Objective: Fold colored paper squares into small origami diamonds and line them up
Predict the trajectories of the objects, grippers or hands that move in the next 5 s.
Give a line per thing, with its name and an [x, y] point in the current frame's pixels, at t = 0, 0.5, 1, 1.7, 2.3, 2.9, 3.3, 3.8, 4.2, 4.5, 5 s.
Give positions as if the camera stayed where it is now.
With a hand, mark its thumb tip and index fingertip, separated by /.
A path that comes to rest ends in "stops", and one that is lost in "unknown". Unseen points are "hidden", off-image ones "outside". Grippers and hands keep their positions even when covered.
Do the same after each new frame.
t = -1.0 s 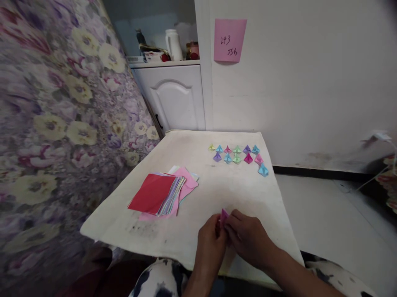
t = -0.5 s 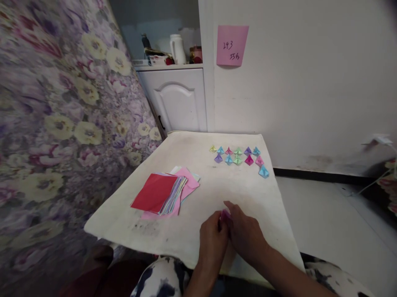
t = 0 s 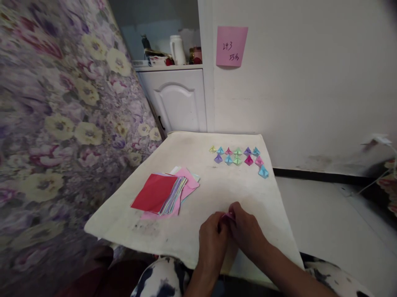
purple origami paper: [227, 217] [227, 220] [228, 226] [229, 224] [225, 219] [225, 216] [226, 215] [227, 216] [226, 218] [225, 217] [221, 217]
left hand: [223, 222]/[232, 218] [222, 222]/[231, 220] [223, 221]/[229, 220] [229, 222]/[230, 226] [229, 221]/[228, 225] [229, 220]/[230, 224] [231, 222]/[233, 225] [231, 222]/[233, 225] [228, 221]/[231, 225] [224, 219]/[231, 221] [214, 214]/[225, 218]
right hand: [232, 218]/[230, 217] [233, 220]/[229, 223] [232, 221]/[229, 222] [230, 221]/[233, 221] [227, 215]/[231, 220] [232, 215]/[232, 209] [231, 217]/[232, 216] [231, 218]/[231, 220] [231, 219]/[229, 223] [234, 220]/[227, 221] [234, 228]/[220, 219]

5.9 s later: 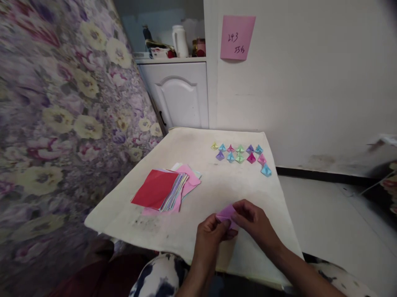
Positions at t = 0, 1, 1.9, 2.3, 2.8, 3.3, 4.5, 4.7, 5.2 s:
purple origami paper: [228, 217] [236, 224] [228, 220] [227, 224] [228, 218] stops
left hand: [231, 220]/[232, 220] [236, 227]/[233, 214] [226, 217]/[227, 223] [225, 217]/[225, 226] [231, 220]/[231, 222] [229, 219]/[229, 219] stops
right hand: [232, 215]/[232, 213] [234, 218]/[237, 219] [229, 218]/[237, 225] [228, 220]/[235, 225] [231, 216]/[237, 221] [235, 218]/[233, 216] [235, 220]/[234, 218] [235, 220]/[233, 218] [236, 218]/[231, 221]

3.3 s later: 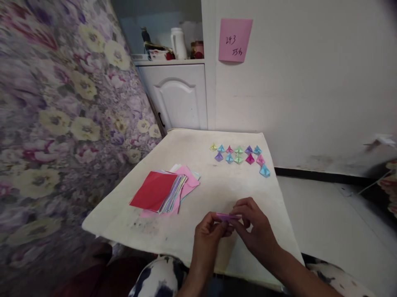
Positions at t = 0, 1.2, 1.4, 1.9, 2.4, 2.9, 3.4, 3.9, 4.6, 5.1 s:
right hand: [234, 220]/[231, 217] [234, 221]/[232, 220] [234, 222]/[232, 220] [235, 220]/[230, 223] [238, 227]/[231, 232] [232, 225]/[227, 229] [233, 222]/[226, 225] [233, 226]/[224, 220] [231, 221]/[224, 216] [229, 223]/[225, 214]

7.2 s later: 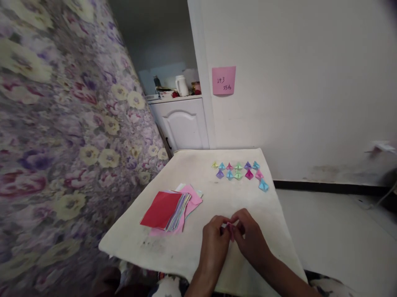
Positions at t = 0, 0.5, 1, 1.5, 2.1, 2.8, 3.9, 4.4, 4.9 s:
purple origami paper: [230, 227] [233, 218] [232, 217] [231, 216] [231, 217] [231, 218] [235, 221] stops
left hand: [228, 227]/[234, 226] [236, 223]/[236, 216] [232, 216]/[233, 221] [235, 221]/[232, 225] [236, 221]/[234, 226] [236, 221]/[234, 225] [236, 224]/[238, 225] stops
right hand: [234, 226]/[232, 225] [235, 215]/[238, 216] [232, 216]/[235, 220] [233, 216]/[234, 217] [234, 212]/[236, 216] [236, 215]/[237, 216] [240, 214]/[238, 219] [239, 213]/[241, 220] [238, 215]/[240, 222]

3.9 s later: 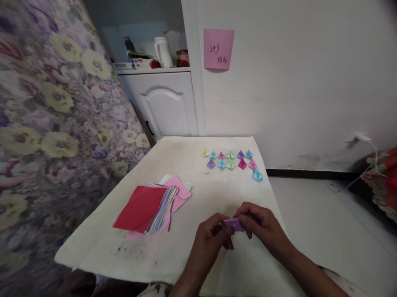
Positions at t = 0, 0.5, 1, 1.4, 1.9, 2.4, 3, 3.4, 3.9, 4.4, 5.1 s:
purple origami paper: [233, 224] [234, 226] [235, 227] [237, 228] [242, 242] [238, 234] [229, 222] [230, 229] [229, 227] [222, 221] [225, 223]
left hand: [234, 228]/[236, 228] [235, 230]/[236, 231] [236, 230]/[236, 229] [236, 233]/[235, 234] [238, 240]/[240, 245] [236, 232]/[236, 230] [235, 225]/[229, 226] [230, 224]/[230, 228] [229, 224]/[229, 224] [218, 218]/[225, 218] [229, 224]/[227, 221]
right hand: [240, 216]/[237, 222] [239, 216]/[241, 223] [237, 217]/[239, 226] [237, 225]/[241, 230] [241, 232]/[242, 231] [238, 224]/[242, 228] [232, 221]/[235, 224] [232, 224]/[234, 232] [234, 225]/[230, 230] [231, 229]/[220, 226] [229, 223]/[229, 223]

